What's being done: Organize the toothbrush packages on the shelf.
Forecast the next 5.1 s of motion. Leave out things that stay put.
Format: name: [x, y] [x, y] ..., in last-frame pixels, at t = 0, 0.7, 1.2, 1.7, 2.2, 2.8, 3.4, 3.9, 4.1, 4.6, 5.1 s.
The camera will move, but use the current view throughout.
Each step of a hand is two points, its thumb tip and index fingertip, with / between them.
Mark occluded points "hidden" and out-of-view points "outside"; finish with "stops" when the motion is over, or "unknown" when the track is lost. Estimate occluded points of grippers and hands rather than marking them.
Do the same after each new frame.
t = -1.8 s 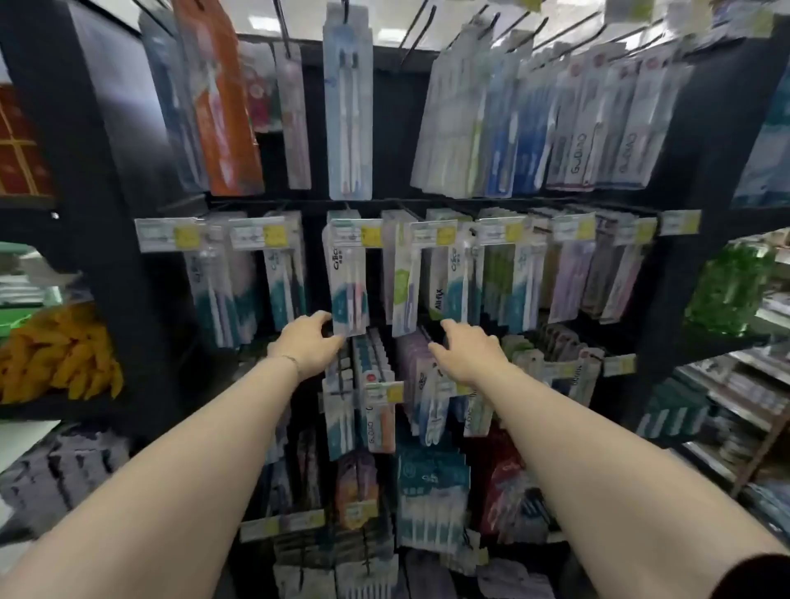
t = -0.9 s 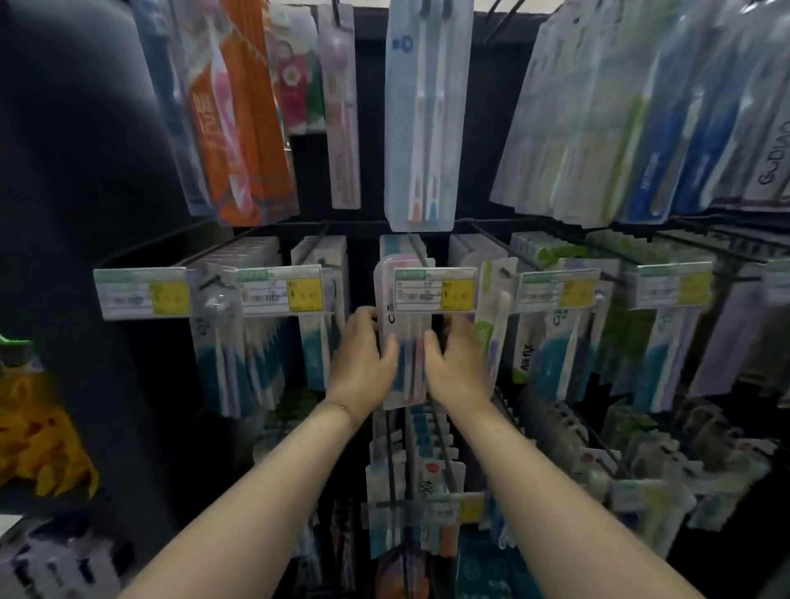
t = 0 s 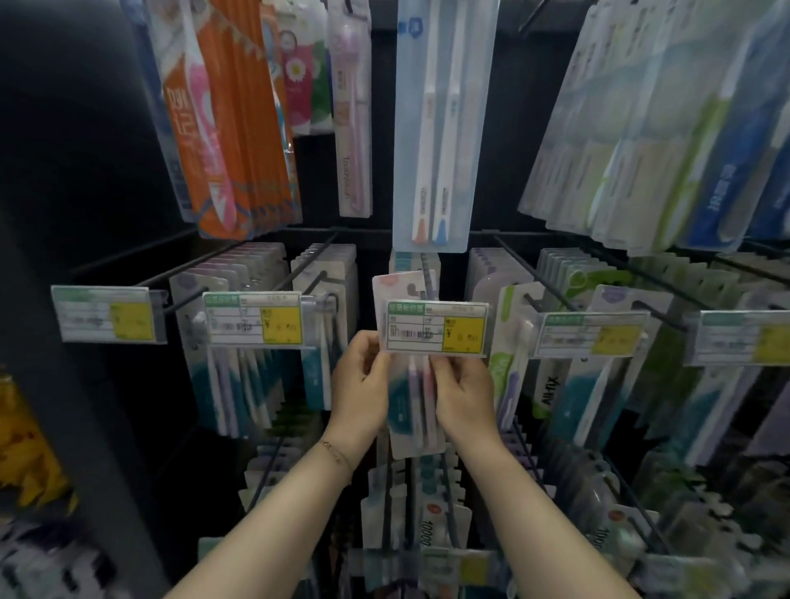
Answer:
white and teal pack with pink and blue toothbrushes: [411, 374] [346, 404] [273, 418] [209, 404] [206, 389] [200, 377] [211, 380] stops
teal Cnice pack with white and purple toothbrushes: [217, 367] [217, 367] [217, 367] hidden hidden [238, 356] [267, 385] [323, 423] [346, 424] [333, 393] [324, 374]
left hand: [390, 342]/[399, 335] [322, 371]/[332, 374] [250, 382]/[258, 387] [179, 372]/[190, 374] [180, 355]/[194, 349] [184, 371]/[183, 361] [213, 462]/[208, 468] [307, 432]/[310, 425] [330, 432]/[340, 434] [312, 386]/[321, 389] [282, 393]/[273, 382]
right hand: [437, 349]/[424, 344] [367, 377]/[362, 383] [296, 385]/[289, 396] [224, 364]/[222, 378] [238, 356]/[222, 368] [240, 352]/[231, 352] [268, 354]/[269, 379] [344, 382]/[337, 393] [365, 385]/[356, 394] [352, 343]/[344, 359] [350, 364]/[338, 361]

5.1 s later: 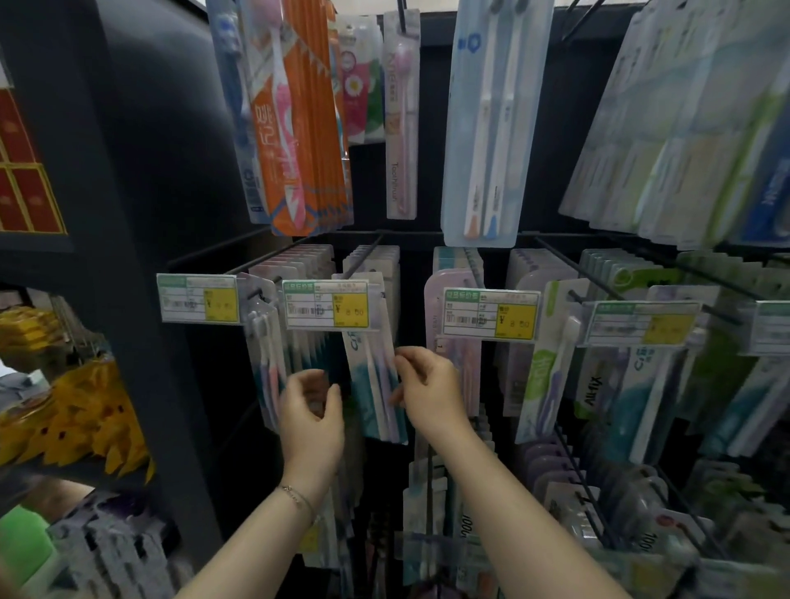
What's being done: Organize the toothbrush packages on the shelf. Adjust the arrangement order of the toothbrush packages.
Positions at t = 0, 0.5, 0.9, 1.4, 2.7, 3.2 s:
teal Cnice pack with white and purple toothbrushes: [374, 364] [357, 363] stops
pink twin toothbrush pack: [453, 345] [453, 345] [451, 352] [451, 354] [498, 490] [576, 594]
left hand: [335, 382]/[327, 371] [431, 378]/[417, 342] [434, 364]/[436, 365] [436, 353]/[440, 351] [476, 484]/[479, 486] [552, 597]/[560, 598]
right hand: [398, 356]/[387, 353] [477, 369]/[489, 343] [480, 367]/[470, 362] [475, 359]/[471, 367] [530, 483]/[517, 501] [604, 597]/outside

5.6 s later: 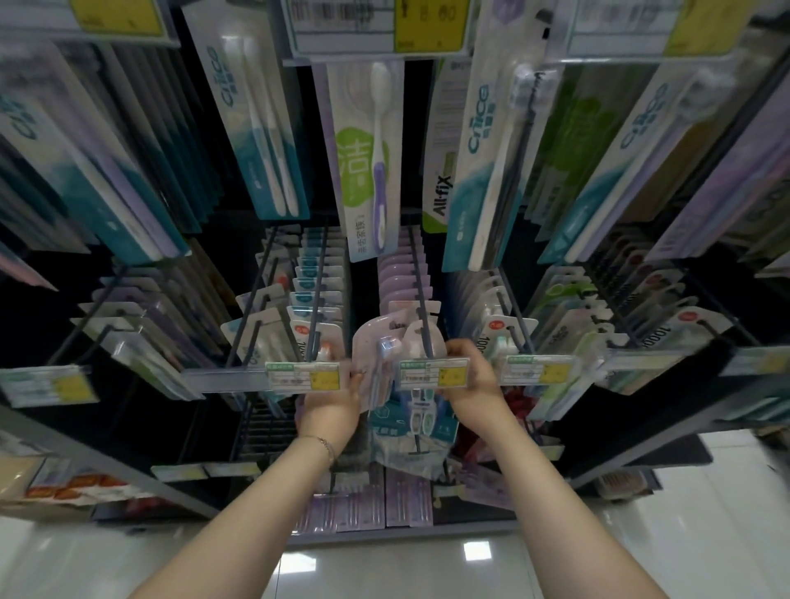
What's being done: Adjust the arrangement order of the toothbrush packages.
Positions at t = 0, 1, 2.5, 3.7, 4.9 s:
pink twin toothbrush pack: [385, 348] [407, 345] stops
rounded blue and white toothbrush pack: [421, 398] [427, 401] [498, 444] [471, 423] [487, 426]
GuDiao 10000 twin toothbrush pack: [496, 346] [496, 346] [496, 346] [506, 354] [527, 429]
left hand: [354, 378]/[349, 376] [390, 369]/[391, 359] [488, 422]/[492, 416] [450, 413]/[455, 408] [475, 391]/[492, 375]
right hand: [429, 381]/[433, 360] [433, 383]/[434, 364] [511, 409]/[513, 397] [507, 368]/[516, 329] [538, 378]/[531, 386]

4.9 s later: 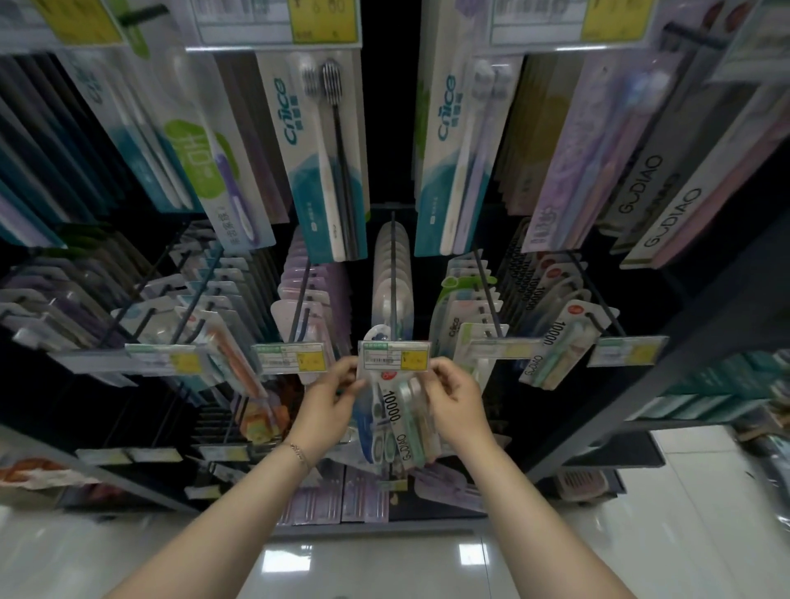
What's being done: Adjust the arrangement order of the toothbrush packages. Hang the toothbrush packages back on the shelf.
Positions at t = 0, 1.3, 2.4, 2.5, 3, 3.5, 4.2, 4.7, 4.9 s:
rounded blue and white toothbrush pack: [367, 414] [366, 425] [392, 335] stops
GuDiao 10000 twin toothbrush pack: [405, 417] [408, 430] [413, 418] [418, 419] [437, 427] [477, 432] [539, 419] [544, 399] [545, 399]
GuDiao 10000 twin toothbrush pack: [567, 345] [567, 345] [567, 345] [567, 345] [567, 345] [567, 345] [567, 345] [572, 327] [574, 326]
left hand: [362, 380]/[376, 364] [370, 394]/[381, 381] [379, 331]/[384, 330] [379, 349]/[376, 336] [400, 372]/[419, 393] [463, 404]/[472, 399] [527, 387]/[533, 393] [532, 365]/[531, 380] [531, 364]/[537, 378]
right hand: [419, 368]/[411, 375] [409, 382]/[402, 373] [417, 372]/[409, 376] [423, 372]/[417, 384] [456, 379]/[447, 394] [496, 383]/[488, 400] [590, 381]/[580, 376] [591, 356]/[578, 350] [590, 349]/[586, 339]

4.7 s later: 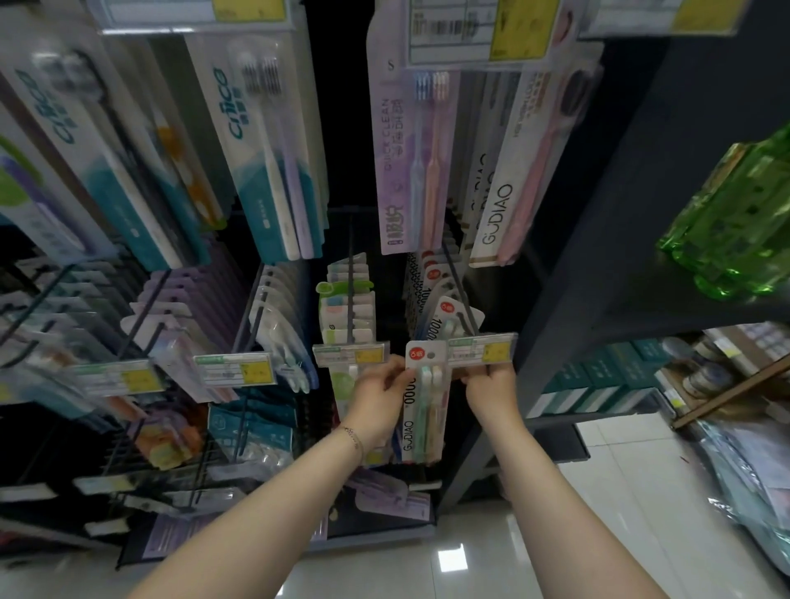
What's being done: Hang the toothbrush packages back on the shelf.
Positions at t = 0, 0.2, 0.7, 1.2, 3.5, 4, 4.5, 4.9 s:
GuDiao 10000 twin toothbrush pack: [423, 403] [424, 403] [418, 414] [410, 423] [370, 459] [357, 458] [369, 453] [366, 453]
GuDiao 10000 twin toothbrush pack: [454, 327] [454, 326] [457, 363] [457, 387] [395, 430] [378, 432] [389, 427] [385, 428]
bunch of rounded blue and white toothbrush packs: hidden hidden hidden hidden [436, 336] [439, 339] [442, 343] [436, 376]
left hand: [412, 368]/[412, 383] [411, 367]/[416, 381] [410, 370]/[416, 382] [399, 378]/[406, 384] [363, 405]/[371, 408] [344, 406]/[354, 409] [356, 402]/[362, 405] [354, 402]/[361, 406]
right hand: [470, 355]/[457, 350] [468, 349]/[460, 339] [476, 352]/[464, 351] [485, 354]/[470, 350] [424, 382]/[406, 391] unknown

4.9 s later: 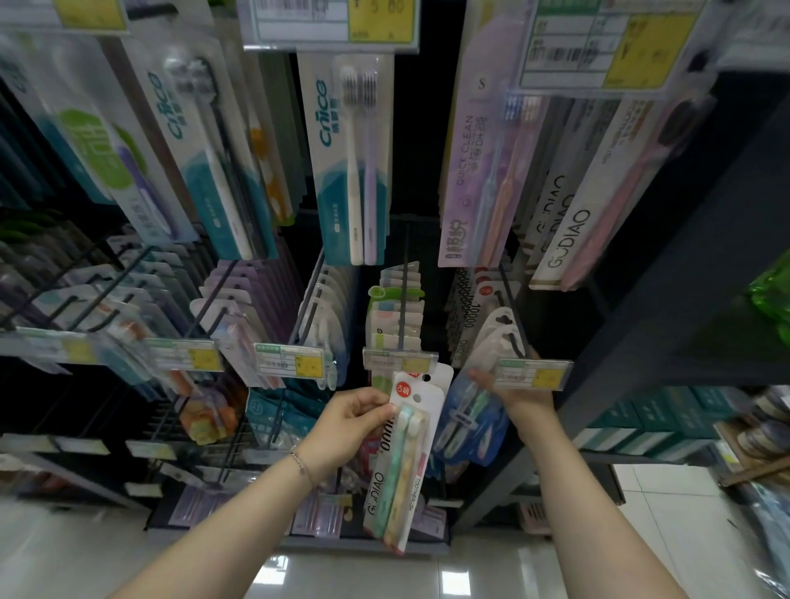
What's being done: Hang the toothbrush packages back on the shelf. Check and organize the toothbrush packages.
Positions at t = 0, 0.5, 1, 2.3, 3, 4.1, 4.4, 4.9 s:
GuDiao 10000 twin toothbrush pack: [400, 462] [389, 469] [355, 469] [240, 463] [244, 458] [240, 466] [243, 466] [272, 467]
GuDiao 10000 twin toothbrush pack: [421, 440] [410, 450] [374, 454] [253, 437] [257, 431] [254, 440] [259, 440] [288, 443]
bunch of rounded blue and white toothbrush packs: [479, 395] [482, 437] [474, 454] [308, 408] [308, 403] [302, 384] [309, 381] [314, 369]
left hand: [393, 409]/[400, 414] [384, 411]/[393, 417] [352, 412]/[362, 416] [226, 421]/[234, 422] [232, 414]/[239, 414] [225, 424]/[235, 421] [230, 424]/[239, 422] [262, 425]/[269, 424]
right hand: [471, 366]/[495, 350] [476, 406]/[504, 373] [462, 433]/[495, 380] [310, 422]/[307, 373] [287, 411]/[315, 355] [301, 382]/[310, 355] [298, 374]/[315, 355] [318, 387]/[334, 376]

